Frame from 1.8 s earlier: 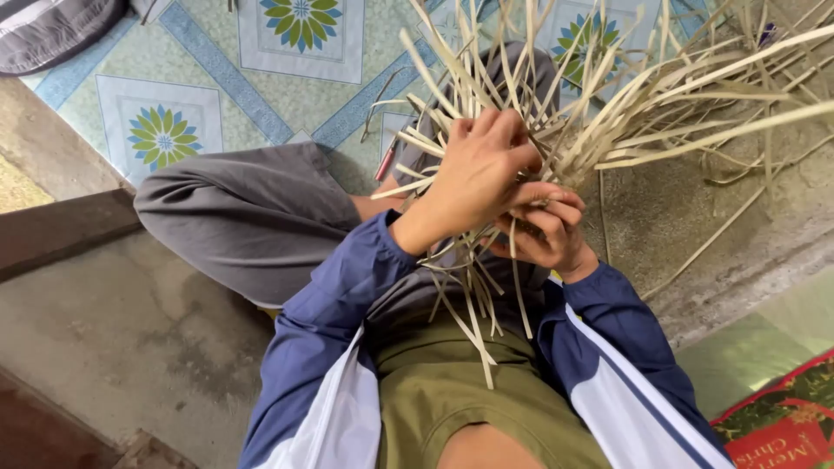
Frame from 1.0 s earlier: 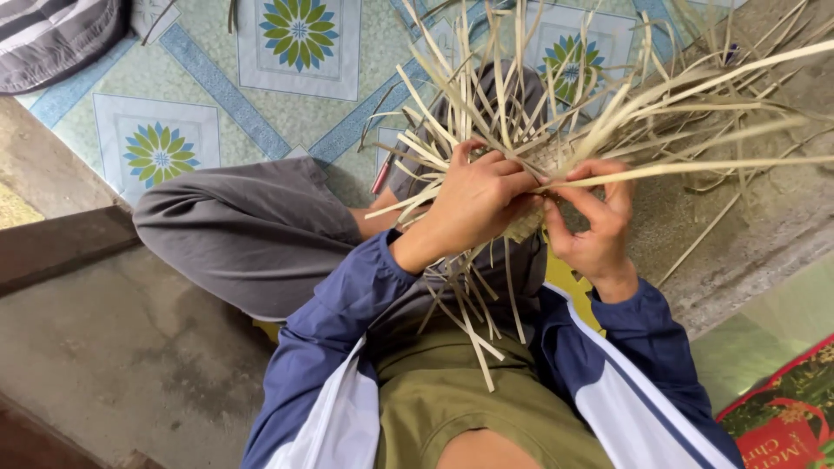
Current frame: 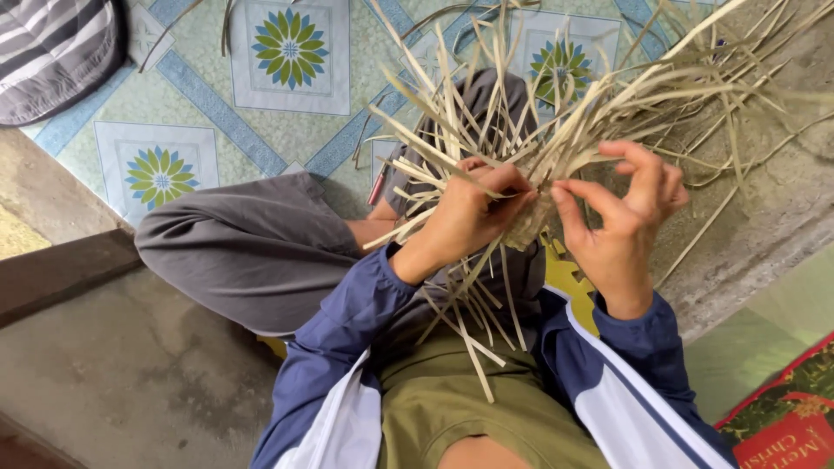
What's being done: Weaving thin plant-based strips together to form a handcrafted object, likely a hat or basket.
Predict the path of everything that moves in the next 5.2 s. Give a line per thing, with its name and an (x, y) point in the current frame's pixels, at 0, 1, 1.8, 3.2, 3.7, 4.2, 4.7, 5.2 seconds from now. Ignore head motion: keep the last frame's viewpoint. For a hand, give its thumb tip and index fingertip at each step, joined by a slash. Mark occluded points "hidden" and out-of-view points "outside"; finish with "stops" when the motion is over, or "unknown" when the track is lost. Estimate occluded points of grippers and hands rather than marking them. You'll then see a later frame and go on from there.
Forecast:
partly woven straw basket: (532, 185) (527, 180) (523, 190) (543, 168) (537, 164) (533, 165) (517, 172) (528, 186)
left hand: (528, 198)/(525, 196) (524, 194)/(518, 196) (517, 208)/(523, 198) (540, 197)/(532, 174) (531, 193)/(527, 172) (526, 197)/(534, 161) (523, 180)/(519, 144) (557, 163)/(562, 116)
right hand: (551, 187)/(561, 187) (529, 174)/(538, 181) (510, 210)/(514, 214) (541, 200)/(538, 205) (536, 188)/(540, 190) (536, 179)/(542, 181) (525, 195)/(527, 193) (558, 233)/(561, 212)

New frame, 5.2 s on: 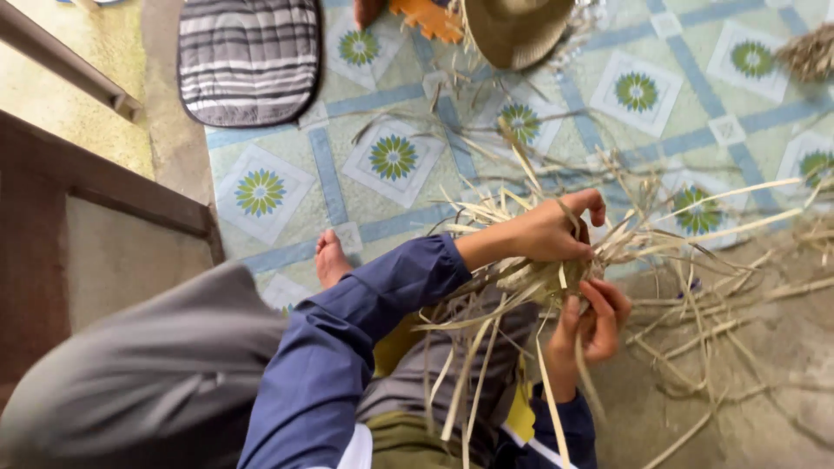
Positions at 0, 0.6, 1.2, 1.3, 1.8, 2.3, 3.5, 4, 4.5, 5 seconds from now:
partly woven straw basket: (560, 261) outside (467, 175) (459, 173) (448, 153) (454, 167) (446, 166) stops
left hand: (586, 255)/(598, 224) (414, 2)/outside (467, 163)/(471, 143) (462, 166)/(463, 145) (447, 148)/(449, 122) (451, 166)/(457, 136) (444, 166)/(444, 133) (437, 161)/(442, 135) (440, 175)/(446, 148) (439, 157)/(437, 162)
right hand: (571, 300)/(578, 286) (472, 304)/(496, 269) (538, 202)/(541, 196) (490, 184)/(491, 177) (459, 149)/(461, 147) (448, 173)/(444, 179) (469, 154)/(463, 168) (453, 172)/(460, 169) (456, 196)/(448, 180) (453, 185)/(456, 175)

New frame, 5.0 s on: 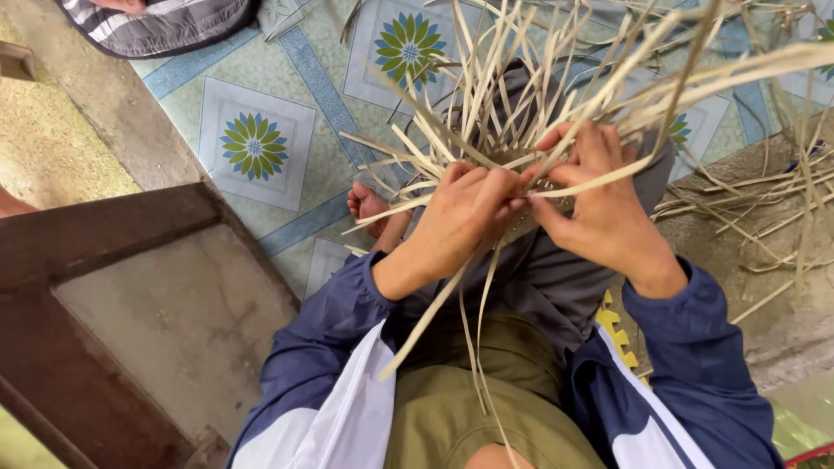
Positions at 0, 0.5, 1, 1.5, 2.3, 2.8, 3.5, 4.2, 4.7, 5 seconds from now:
partly woven straw basket: (516, 182) (522, 191) (524, 195) (527, 198) (531, 200) (528, 195) (532, 198) (521, 195) stops
left hand: (525, 198)/(516, 197) (516, 199)/(521, 187) (528, 209)/(535, 198) (527, 198)/(522, 195) (525, 203)/(518, 201) (522, 199)/(519, 196) (520, 202)/(514, 199) (506, 208)/(505, 200) (514, 211)/(500, 182) (516, 213)/(506, 188)
right hand: (529, 199)/(529, 183) (527, 205)/(539, 201) (510, 199)/(514, 200) (531, 183)/(547, 179) (520, 174)/(541, 180) (520, 178)/(545, 185) (528, 195)/(540, 198) (507, 221)/(503, 222) (502, 240)/(514, 207) (525, 220)/(519, 233)

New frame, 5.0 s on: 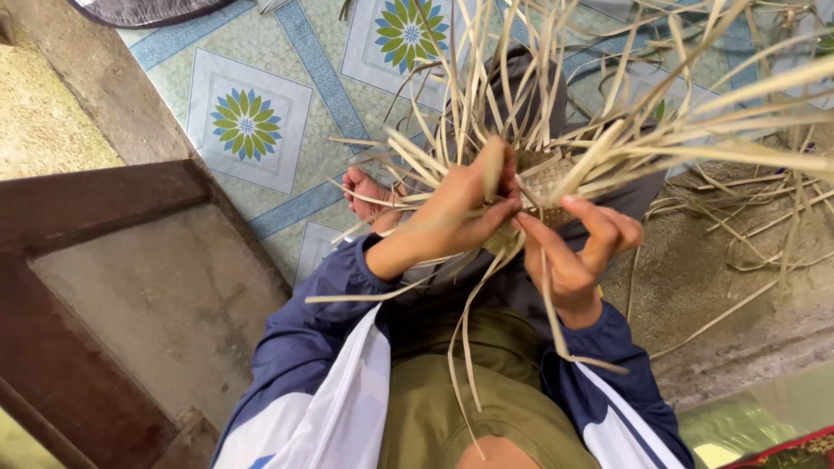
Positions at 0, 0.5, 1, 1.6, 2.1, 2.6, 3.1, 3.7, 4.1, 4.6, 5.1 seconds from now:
left hand: (517, 206)/(509, 179) (518, 210)/(516, 178) (522, 210)/(529, 181) (516, 202)/(511, 163) (518, 206)/(521, 173) (521, 212)/(524, 172) (517, 212)/(519, 169) (510, 200)/(512, 162) (503, 211)/(510, 172) (508, 213)/(507, 213) (519, 214)/(527, 211)
right hand: (526, 213)/(518, 226) (532, 198)/(549, 191) (535, 185)/(542, 191) (508, 213)/(509, 217) (533, 206)/(519, 211) (536, 185)/(541, 194) (537, 205)/(544, 202) (497, 228)/(503, 229) (506, 235)/(504, 229) (521, 208)/(535, 199) (500, 221)/(494, 222)

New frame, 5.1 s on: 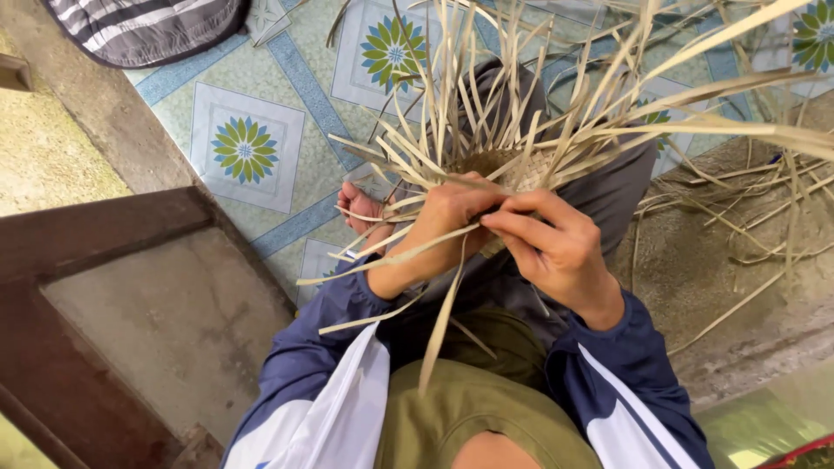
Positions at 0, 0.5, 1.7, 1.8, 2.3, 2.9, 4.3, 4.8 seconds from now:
partly woven straw basket: (506, 182) (508, 190) (508, 194) (508, 196) (511, 198) (510, 199) (507, 190) (503, 189)
left hand: (509, 211)/(517, 208) (507, 203)/(502, 200) (494, 202)/(496, 196) (497, 200)/(499, 200) (498, 197)/(504, 187) (504, 194)/(504, 183) (498, 200)/(485, 171) (499, 201)/(487, 172)
right hand: (491, 219)/(484, 220) (539, 195)/(541, 177) (514, 197)/(522, 190) (516, 199)/(528, 191) (543, 193)/(554, 192) (515, 185)/(525, 182) (482, 226)/(505, 222) (493, 218)/(497, 220)

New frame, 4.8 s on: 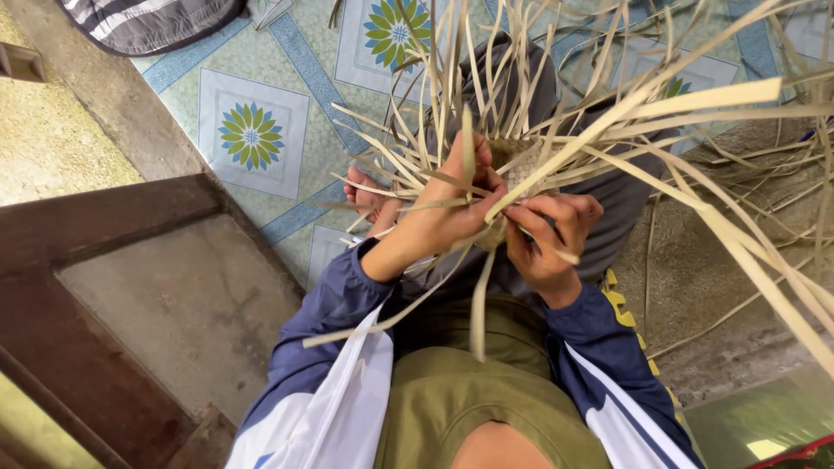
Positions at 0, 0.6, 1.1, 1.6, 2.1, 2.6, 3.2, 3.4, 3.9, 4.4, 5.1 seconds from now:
left hand: (506, 190)/(493, 160) (508, 192)/(498, 150) (507, 193)/(501, 155) (509, 190)/(508, 163) (507, 187)/(497, 166) (506, 188)/(496, 163) (512, 187)/(505, 165) (518, 199)/(510, 170) (512, 207)/(512, 169) (514, 198)/(517, 163) (515, 196)/(508, 162)
right hand: (500, 208)/(505, 209) (524, 187)/(527, 184) (527, 180)/(541, 182) (512, 200)/(525, 178) (522, 179)/(528, 175) (515, 203)/(517, 204) (529, 207)/(517, 197) (523, 185)/(529, 186) (523, 192)/(536, 189) (532, 192)/(532, 180) (522, 222)/(510, 216)

